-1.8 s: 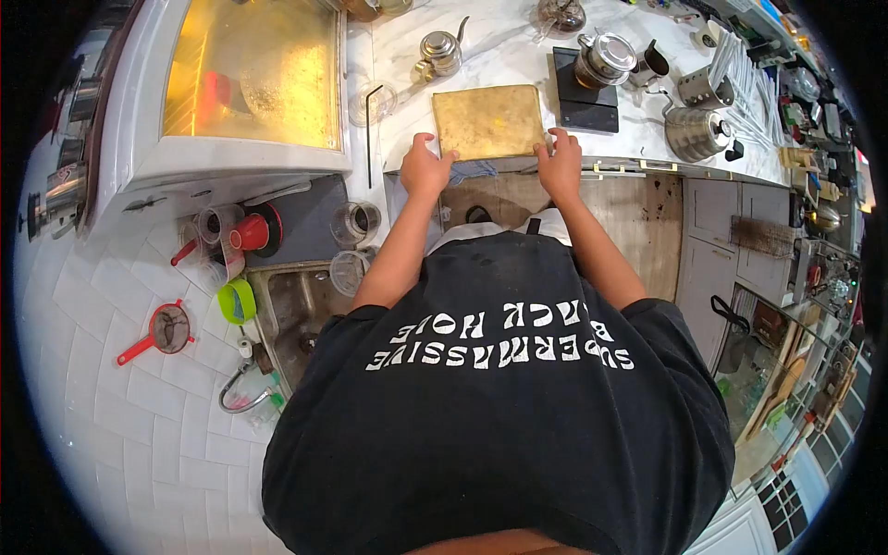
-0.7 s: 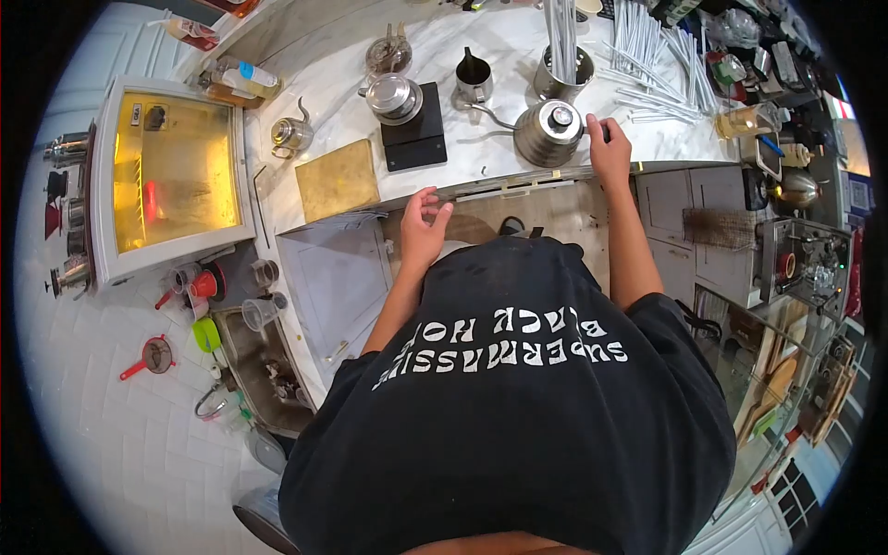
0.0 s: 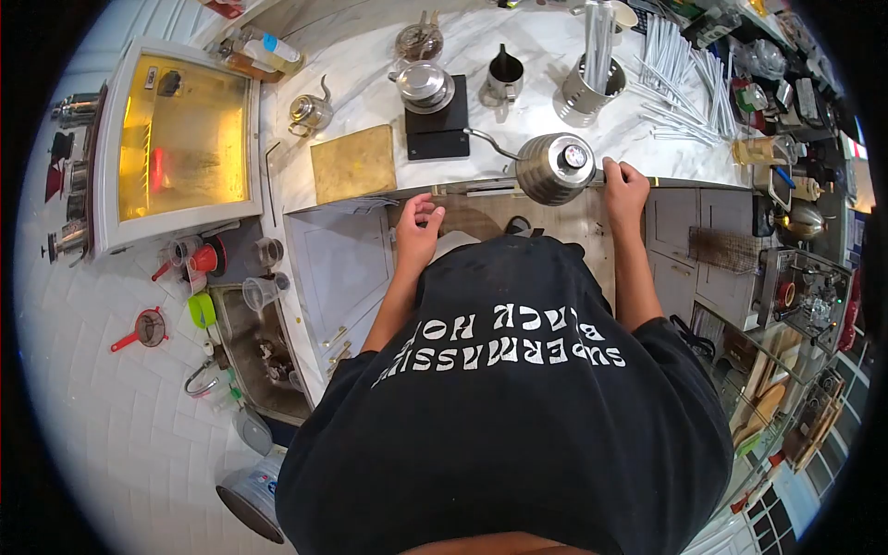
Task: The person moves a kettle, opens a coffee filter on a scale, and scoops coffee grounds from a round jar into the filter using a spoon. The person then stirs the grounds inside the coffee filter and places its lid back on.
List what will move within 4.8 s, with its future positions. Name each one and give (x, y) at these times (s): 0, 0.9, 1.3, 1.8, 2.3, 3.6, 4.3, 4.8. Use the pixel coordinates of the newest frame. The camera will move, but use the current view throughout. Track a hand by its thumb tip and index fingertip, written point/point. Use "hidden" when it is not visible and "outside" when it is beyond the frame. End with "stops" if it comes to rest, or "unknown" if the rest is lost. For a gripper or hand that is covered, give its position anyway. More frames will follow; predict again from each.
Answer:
large steel gooseneck kettle: (555, 168) (351, 175) (346, 169) (349, 162) stops
small steel gooseneck pot: (309, 112) (309, 112) (309, 112) (309, 112) (310, 111) (303, 122) (296, 164) (313, 180)
left hand: (442, 211)/(430, 195) (296, 191)/(292, 182) (275, 151)/(270, 146) (283, 129)/(274, 124) (292, 122)/(294, 129) (293, 135)/(301, 146) (283, 184)/(294, 189) (301, 199)/(310, 205)
right hand: (608, 159)/(612, 183) (389, 167)/(390, 190) (380, 167)/(385, 197) (379, 170)/(379, 198) (376, 174)/(377, 202) (407, 166)/(388, 183) (397, 159)/(383, 178) (406, 163)/(391, 181)

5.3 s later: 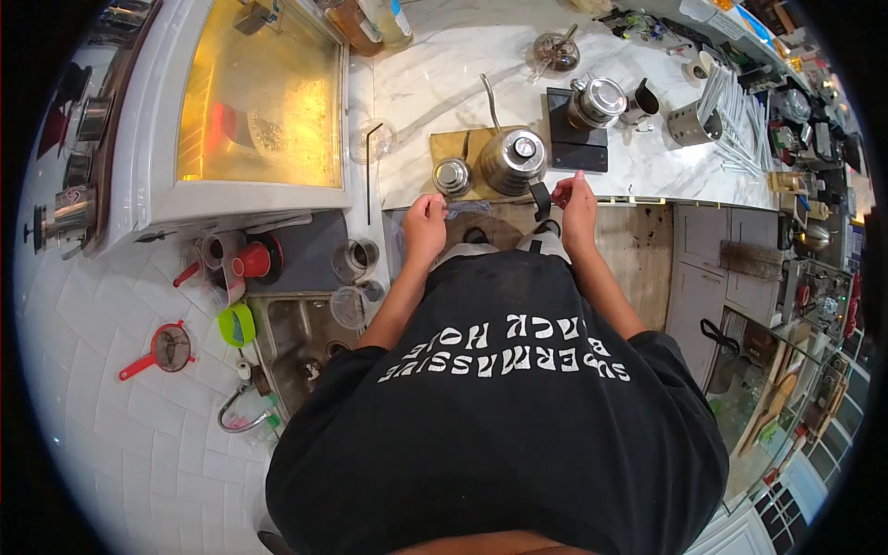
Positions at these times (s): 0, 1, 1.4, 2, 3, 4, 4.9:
round metal filter lid: (605, 96) (605, 96) (605, 96) (605, 96) (605, 96) (641, 91) (645, 159)
left hand: (438, 194)/(444, 205) (438, 194)/(443, 204) (440, 193)/(442, 201) (436, 188)/(440, 196) (433, 182)/(424, 176) (582, 155)/(551, 134) (635, 157)/(627, 149)
right hand: (581, 173)/(558, 185) (575, 172)/(551, 184) (569, 171)/(546, 186) (571, 169)/(548, 182) (604, 159)/(605, 161) (638, 100)/(640, 74) (648, 178)/(650, 152)

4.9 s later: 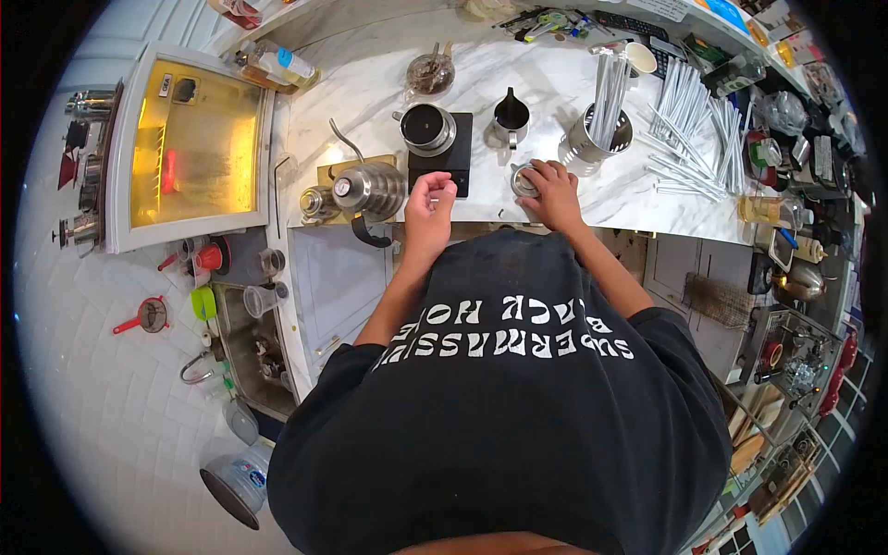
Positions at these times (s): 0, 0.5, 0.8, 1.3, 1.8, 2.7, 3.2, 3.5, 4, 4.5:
black spoon: (511, 96) (511, 96) (511, 96) (511, 96) (511, 96) (511, 96) (511, 96) (511, 96) (514, 107) (534, 95)
left hand: (453, 186)/(449, 177) (444, 177)/(441, 168) (387, 133)/(384, 116) (398, 120)/(402, 109) (395, 123)/(401, 108) (380, 122)/(375, 102) (383, 193)/(381, 174) (407, 188)/(402, 170) (434, 195)/(428, 180) (418, 182)/(413, 168)
right hand: (524, 202)/(526, 172) (523, 206)/(524, 175) (524, 201)/(535, 166) (544, 204)/(565, 178) (497, 226)/(521, 201) (478, 227)/(497, 208) (511, 129)/(529, 111) (508, 95)/(514, 77) (518, 116)/(520, 110) (557, 101)/(557, 99)

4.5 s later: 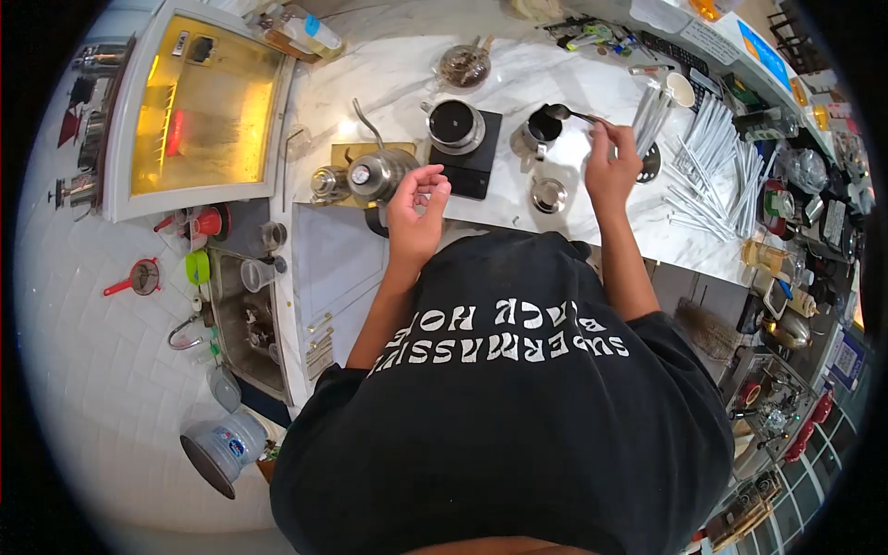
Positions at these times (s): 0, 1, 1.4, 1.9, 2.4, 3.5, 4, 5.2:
black spoon: (576, 115) (447, 127) (449, 135) (447, 130) stops
left hand: (444, 186)/(440, 170) (409, 118)/(426, 103) (413, 122)/(428, 105) (411, 121)/(427, 105) (411, 120)/(427, 104) (407, 130)/(427, 105) stops
right hand: (598, 127)/(597, 124) (461, 148)/(462, 149) (465, 164)/(459, 158) (463, 159)/(459, 153) (473, 160)/(465, 152) (472, 156)/(466, 150) (475, 160)/(467, 152) (467, 155)/(465, 153)

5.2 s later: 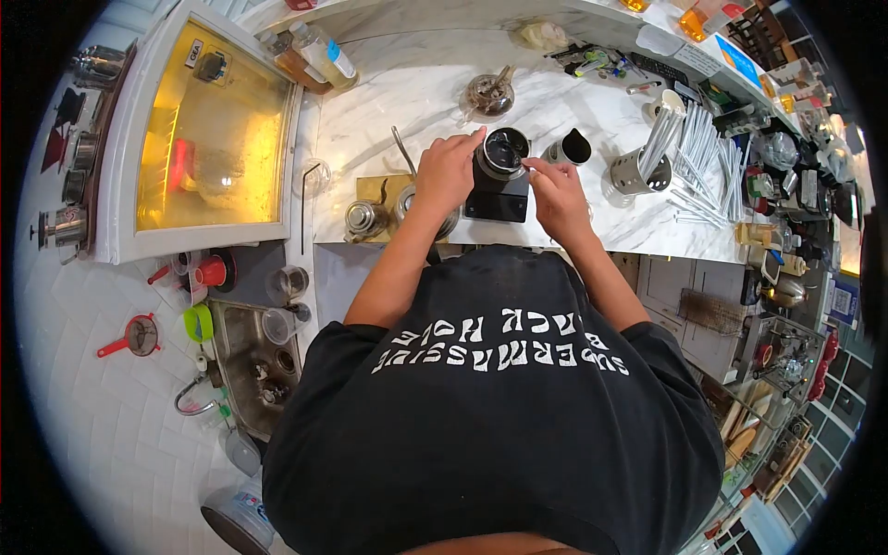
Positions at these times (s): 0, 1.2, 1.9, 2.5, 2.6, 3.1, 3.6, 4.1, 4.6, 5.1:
black spoon: (515, 154) (530, 155) (600, 147) (584, 133) stops
round glass pot of coffee grounds: (490, 94) (490, 94) (490, 94) (490, 94) (490, 94) (490, 95) (480, 85) (494, 92) (510, 167) (541, 185)
left hand: (468, 155)/(485, 130) (467, 157)/(481, 129) (456, 129)/(459, 105) (467, 102)/(460, 90) (467, 106)/(457, 95) (474, 113)/(465, 117) (466, 98)/(464, 106) (460, 122)/(464, 129) (473, 206)/(468, 202) (507, 218)/(498, 230)
right hand: (534, 179)/(532, 177) (545, 174)/(545, 172) (621, 157)/(618, 160) (585, 138)/(588, 129) (591, 131)/(597, 118) (598, 114)/(606, 106) (600, 132)/(620, 116) (541, 133)/(566, 79) (515, 211)/(540, 136) (545, 236)/(575, 160)

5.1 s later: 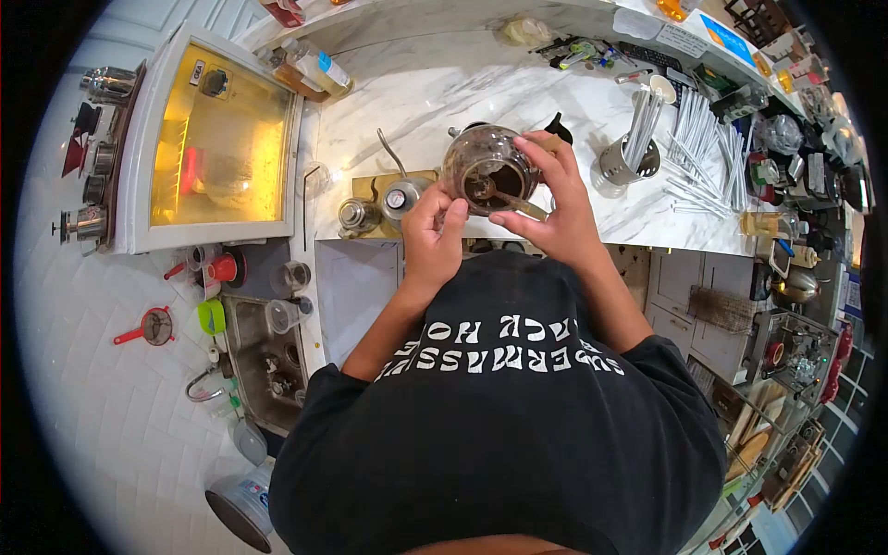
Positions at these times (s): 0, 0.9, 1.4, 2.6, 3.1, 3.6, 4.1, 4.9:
round glass pot of coffee grounds: (490, 169) (510, 144) (507, 109) (489, 107) (453, 109) (420, 121) (458, 115) (474, 117)
metal spoon: (515, 201) (526, 171) (516, 142) (521, 132) (530, 123) (506, 138) (488, 148) (508, 143)
left hand: (462, 204)/(457, 216) (480, 184)/(490, 184) (484, 146)/(482, 153) (476, 139)/(471, 149) (443, 140)/(444, 153) (409, 156)/(415, 155) (443, 151)/(443, 164) (463, 151)/(455, 163)
right hand: (496, 218)/(516, 141) (542, 183)/(544, 161) (538, 155)/(536, 136) (530, 123)/(513, 122) (552, 119)/(534, 115) (526, 146)/(518, 132) (510, 159)/(504, 145) (515, 137)/(498, 138)

